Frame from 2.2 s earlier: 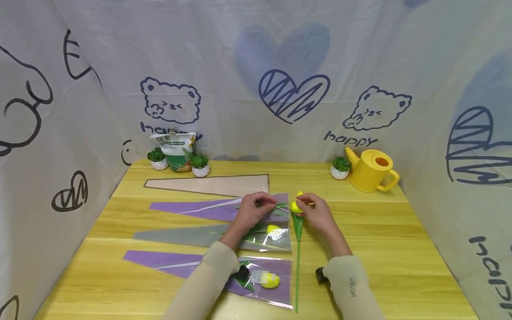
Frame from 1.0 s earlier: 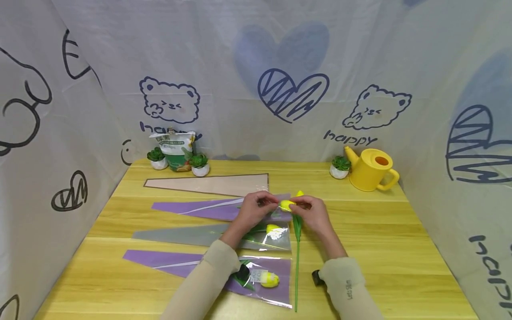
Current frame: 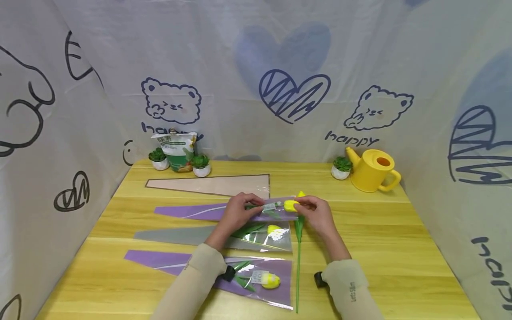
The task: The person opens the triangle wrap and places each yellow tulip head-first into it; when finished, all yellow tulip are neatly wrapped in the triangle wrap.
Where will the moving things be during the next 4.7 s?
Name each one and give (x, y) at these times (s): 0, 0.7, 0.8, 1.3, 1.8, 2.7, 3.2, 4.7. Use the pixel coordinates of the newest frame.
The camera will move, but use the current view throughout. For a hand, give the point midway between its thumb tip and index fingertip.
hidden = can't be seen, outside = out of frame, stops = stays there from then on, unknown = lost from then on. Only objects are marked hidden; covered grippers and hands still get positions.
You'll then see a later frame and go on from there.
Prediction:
yellow tulip with green stem: (269, 209) (256, 209) (256, 209) (255, 209) (249, 210) stops
purple triangle wrap: (226, 212) (228, 212) (227, 212) (228, 211) (221, 212) (217, 211) stops
left hand: (262, 203) (266, 205) (266, 205) (265, 205) (258, 203) (256, 205) (255, 204) (256, 186)
right hand: (291, 201) (283, 203) (282, 203) (281, 204) (285, 200) (306, 209) (306, 222) (295, 241)

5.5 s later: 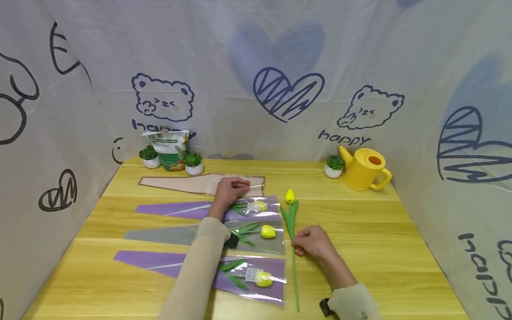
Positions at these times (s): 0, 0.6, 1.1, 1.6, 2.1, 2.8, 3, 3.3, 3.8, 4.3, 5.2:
yellow tulip with green stem: (293, 237) (294, 223) (297, 218) (297, 218) (314, 195) (328, 177) (326, 179) (319, 180) (307, 180) (312, 178) (298, 177)
right hand: (290, 240) (291, 226) (292, 221) (293, 221) (305, 200) (313, 179) (311, 179) (304, 179) (292, 180) (297, 177) (284, 176)

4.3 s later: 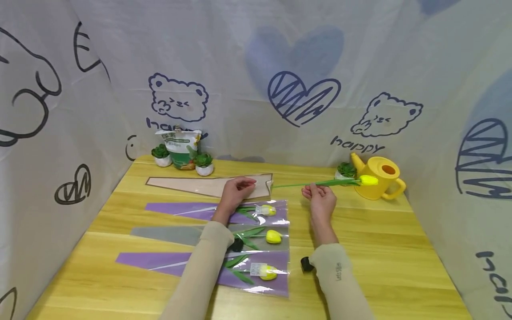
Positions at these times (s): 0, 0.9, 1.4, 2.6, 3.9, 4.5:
yellow tulip with green stem: (323, 184) (309, 182) (297, 183) (289, 180) (283, 190) (285, 190)
left hand: (253, 183) (254, 183) (255, 183) (262, 183) stops
right hand: (308, 182) (294, 180) (283, 182) (280, 180) (305, 176) (314, 182)

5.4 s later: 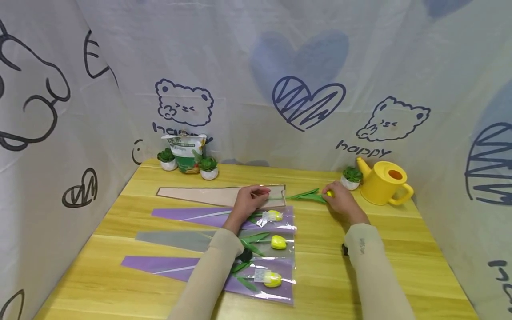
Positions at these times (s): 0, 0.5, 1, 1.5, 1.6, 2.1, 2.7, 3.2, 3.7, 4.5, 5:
yellow tulip with green stem: (290, 197) (287, 196) (277, 196) (269, 197) (269, 197) (264, 197) (263, 202) (263, 200) (256, 198) (251, 198) (250, 199)
beige triangle wrap with brown border: (222, 196) (224, 195) (227, 194) (229, 195) (229, 195) (231, 195) (230, 196) (231, 196) (234, 196) stops
left hand: (267, 191) (268, 191) (272, 192) (275, 191) (275, 191) (276, 191) (275, 194) (276, 193) (279, 192) stops
right hand: (318, 194) (315, 194) (304, 194) (294, 194) (293, 194) (289, 195) (298, 197) (300, 194) (294, 193) stops

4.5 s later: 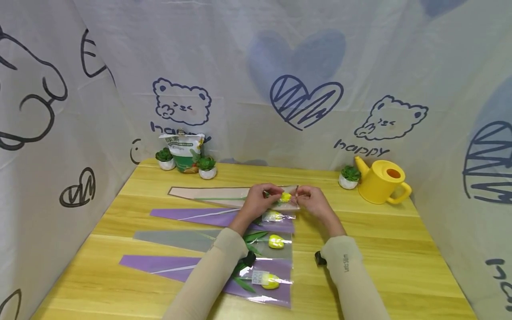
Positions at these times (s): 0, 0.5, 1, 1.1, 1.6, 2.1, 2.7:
left hand: (280, 192) (279, 192) (276, 194) (276, 194) (271, 193) (264, 195) (263, 194)

